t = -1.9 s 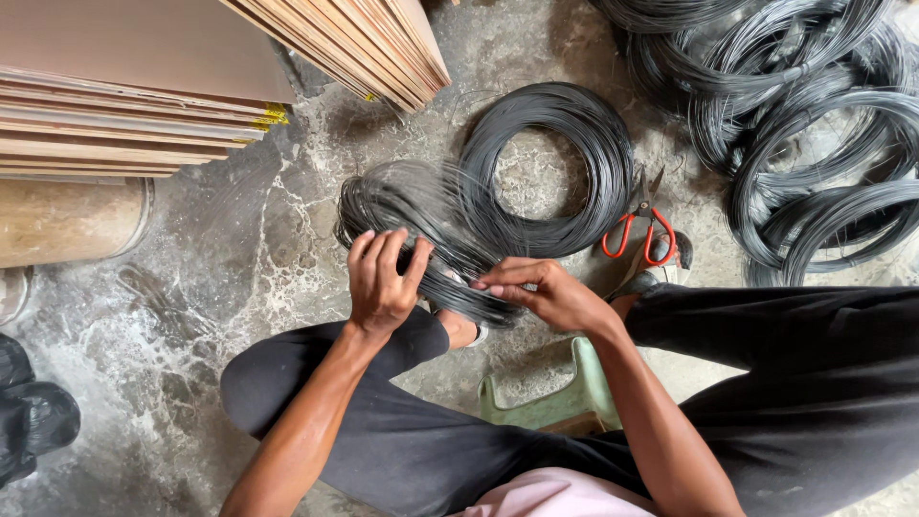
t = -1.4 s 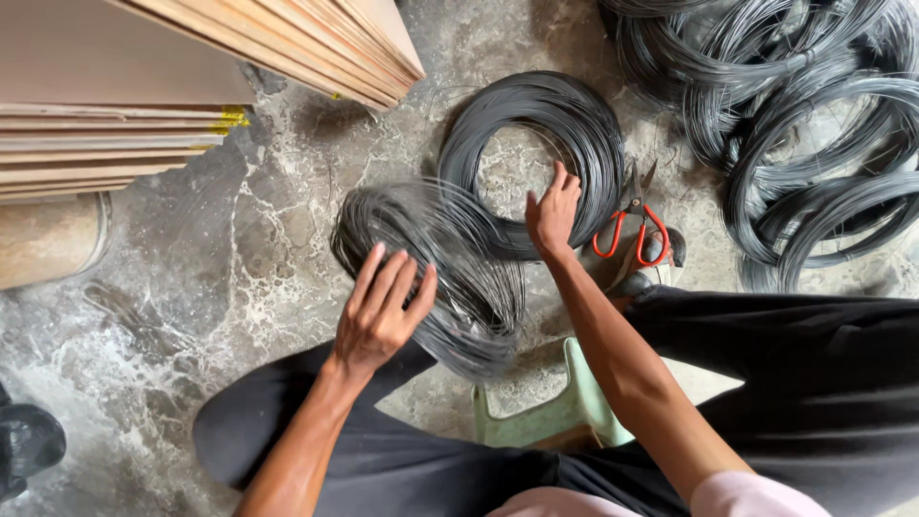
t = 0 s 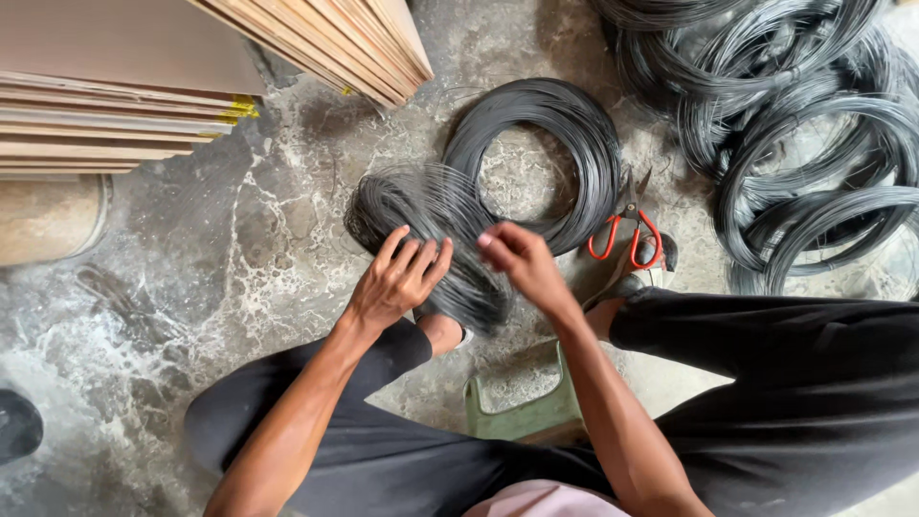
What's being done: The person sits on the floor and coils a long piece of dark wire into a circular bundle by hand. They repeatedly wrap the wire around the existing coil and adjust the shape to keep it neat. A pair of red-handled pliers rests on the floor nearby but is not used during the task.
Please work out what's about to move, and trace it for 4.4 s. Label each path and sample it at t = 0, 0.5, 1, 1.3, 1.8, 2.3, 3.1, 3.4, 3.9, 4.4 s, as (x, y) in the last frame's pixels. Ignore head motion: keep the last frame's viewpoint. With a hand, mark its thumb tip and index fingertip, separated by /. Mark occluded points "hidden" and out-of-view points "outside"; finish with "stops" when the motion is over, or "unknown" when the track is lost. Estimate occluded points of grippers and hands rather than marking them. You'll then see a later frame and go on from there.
loose bundle of dark wire loops: (428, 244) (430, 246) (423, 233) (427, 222) (425, 228) (420, 244) (430, 247) (428, 226) (436, 209) (417, 252)
left hand: (437, 253)/(448, 245) (437, 252)/(437, 247) (423, 245)/(425, 241) (421, 240)/(424, 235) (419, 242)/(423, 239) (425, 253)/(434, 245) (428, 251)/(424, 249) (430, 239)/(426, 235) (430, 231)/(429, 229) (422, 269)/(427, 268)
right hand: (478, 240)/(477, 243) (472, 273)/(478, 295) (547, 158)/(552, 159) (562, 171)/(572, 150) (569, 167)/(578, 163) (472, 248)/(469, 243) (517, 201)/(552, 174) (547, 161)/(569, 135) (563, 146)/(572, 145) (521, 178)/(525, 179)

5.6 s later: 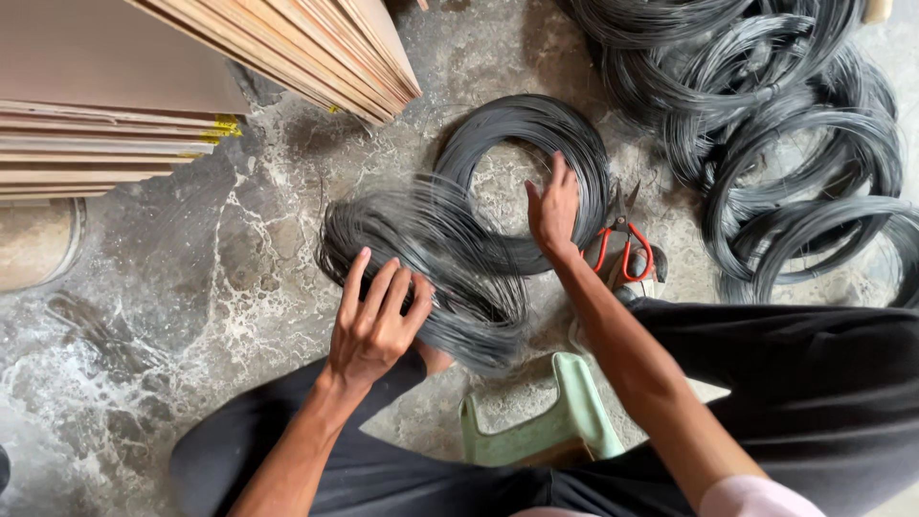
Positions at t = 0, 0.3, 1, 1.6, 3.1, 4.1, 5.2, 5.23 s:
loose bundle of dark wire loops: (422, 277) (418, 253) (420, 263) (429, 270) (413, 268) (421, 253) (420, 263) (420, 265)
left hand: (431, 283)/(417, 281) (424, 267)/(413, 264) (422, 273)/(412, 269) (436, 289)/(434, 269) (417, 282)/(426, 276) stops
right hand: (527, 184)/(558, 153) (539, 184)/(557, 167) (467, 240)/(469, 241) (431, 314)/(418, 304) (447, 292)/(447, 283) (533, 181)/(537, 173) (518, 214)/(520, 216) (511, 222)/(513, 223)

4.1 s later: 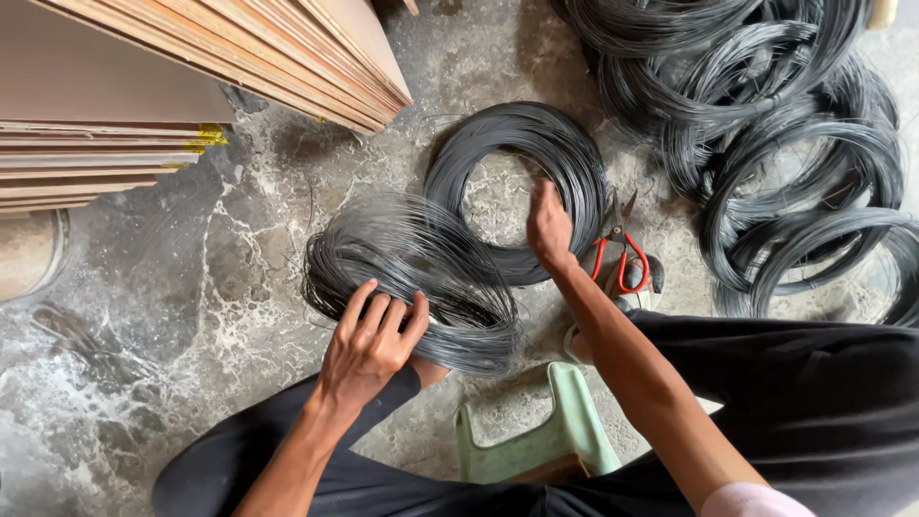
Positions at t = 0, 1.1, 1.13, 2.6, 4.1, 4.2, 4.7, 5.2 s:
loose bundle of dark wire loops: (411, 283) (410, 291) (411, 293) (409, 281) (419, 304) (414, 311) (411, 278) (414, 280)
left hand: (413, 305)/(416, 300) (411, 310)/(418, 303) (412, 312)/(418, 304) (392, 305)/(418, 296) (412, 322)/(416, 326) (415, 325)/(422, 322) (448, 357)/(430, 293) (414, 308)/(427, 304)
right hand: (528, 193)/(532, 184) (513, 231)/(515, 233) (505, 240)/(507, 241) (556, 186)/(565, 179) (456, 334)/(444, 338) (473, 295)/(469, 278) (548, 178)/(567, 173) (549, 185)/(556, 188)

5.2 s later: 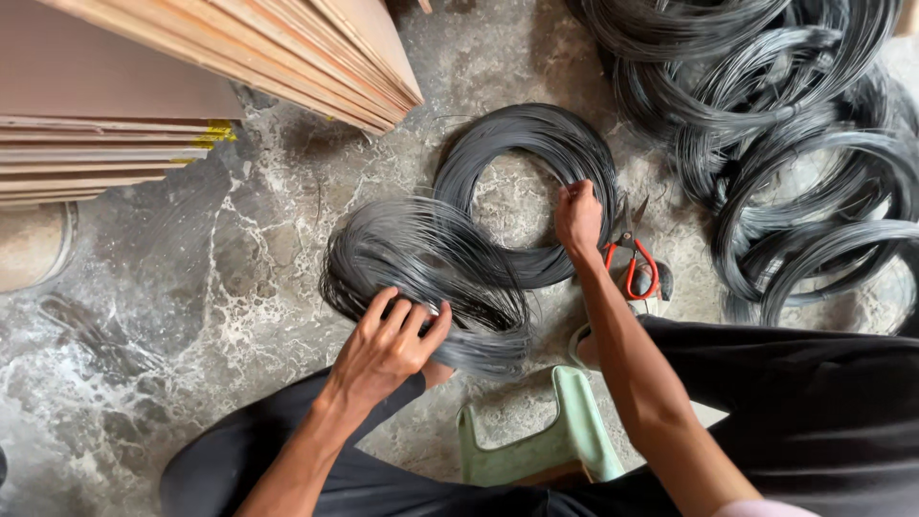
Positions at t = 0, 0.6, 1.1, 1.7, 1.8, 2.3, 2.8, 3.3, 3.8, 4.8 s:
loose bundle of dark wire loops: (427, 287) (405, 381) (417, 414) (409, 352) (406, 342) (413, 309) (398, 342) (397, 361) (395, 330) (412, 295)
left hand: (426, 315)/(439, 312) (417, 373)/(421, 371) (403, 385)/(422, 380) (414, 357)/(422, 350) (410, 352)/(418, 345) (414, 329)/(421, 323) (401, 342)/(420, 330) (400, 350)/(401, 357) (395, 343)/(395, 343) (396, 316)/(414, 318)
right hand: (562, 189)/(569, 193) (467, 307)/(460, 315) (428, 409)/(420, 396) (562, 237)/(614, 206) (551, 218)/(607, 181) (573, 188)/(573, 196) (455, 318)/(445, 301) (446, 361)/(445, 336) (565, 210)/(601, 205) (606, 184)/(603, 186)

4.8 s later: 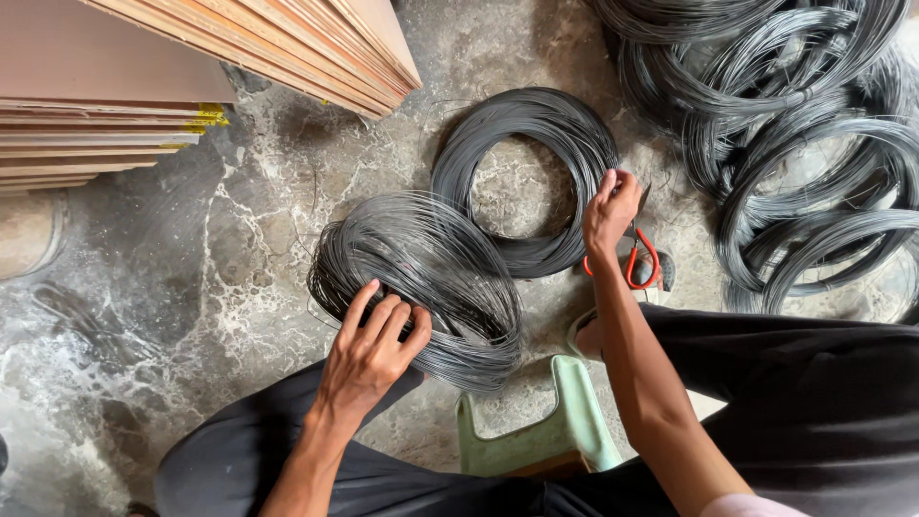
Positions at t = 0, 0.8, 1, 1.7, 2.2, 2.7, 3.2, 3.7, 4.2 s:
loose bundle of dark wire loops: (416, 290) (425, 290) (425, 288) (422, 286) (402, 338) (415, 350) (386, 368) (400, 362) (395, 356)
left hand: (400, 313)/(419, 314) (410, 311)/(428, 310) (411, 312)/(428, 311) (439, 329)/(425, 311) (420, 340)/(426, 331) (422, 345)/(427, 338) (389, 369)/(405, 365) (397, 360)/(411, 357) (387, 344)/(412, 326)
right hand: (615, 173)/(612, 175) (588, 174)/(594, 180) (580, 161)/(588, 163) (585, 171)/(590, 172) (456, 328)/(450, 323) (488, 303)/(491, 296) (602, 204)/(589, 211) (595, 246)/(587, 234) (446, 393)/(448, 357)

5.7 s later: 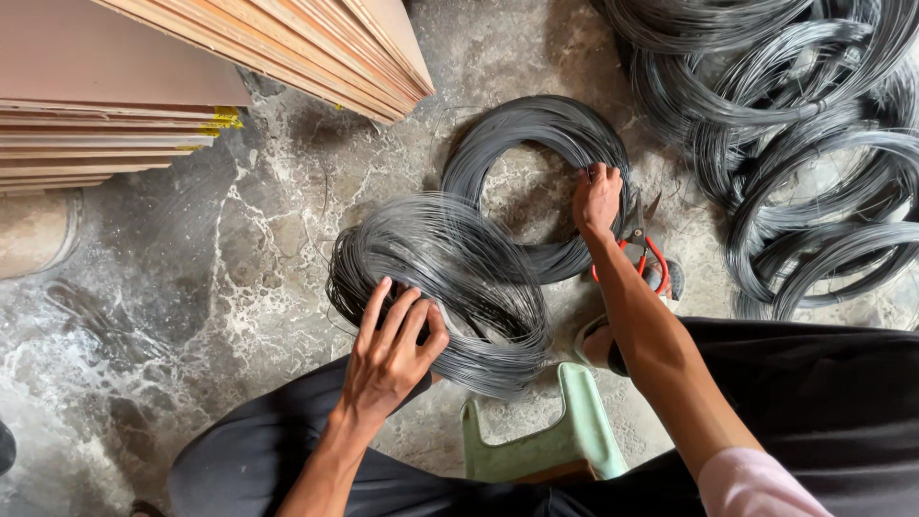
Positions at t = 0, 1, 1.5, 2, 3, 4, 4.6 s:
loose bundle of dark wire loops: (438, 293) (429, 302) (414, 349) (443, 356) (430, 303) (441, 345) (414, 338)
left hand: (434, 312)/(436, 313) (435, 323)/(435, 319) (429, 345)/(445, 335) (438, 347)/(441, 346) (427, 324)/(439, 318) (439, 335)/(438, 336) (426, 337)/(442, 326)
right hand: (580, 173)/(590, 173) (581, 165)/(587, 166) (472, 335)/(478, 320) (497, 318)/(529, 283) (577, 167)/(590, 168) (522, 284)/(556, 243) (493, 348)/(482, 340)

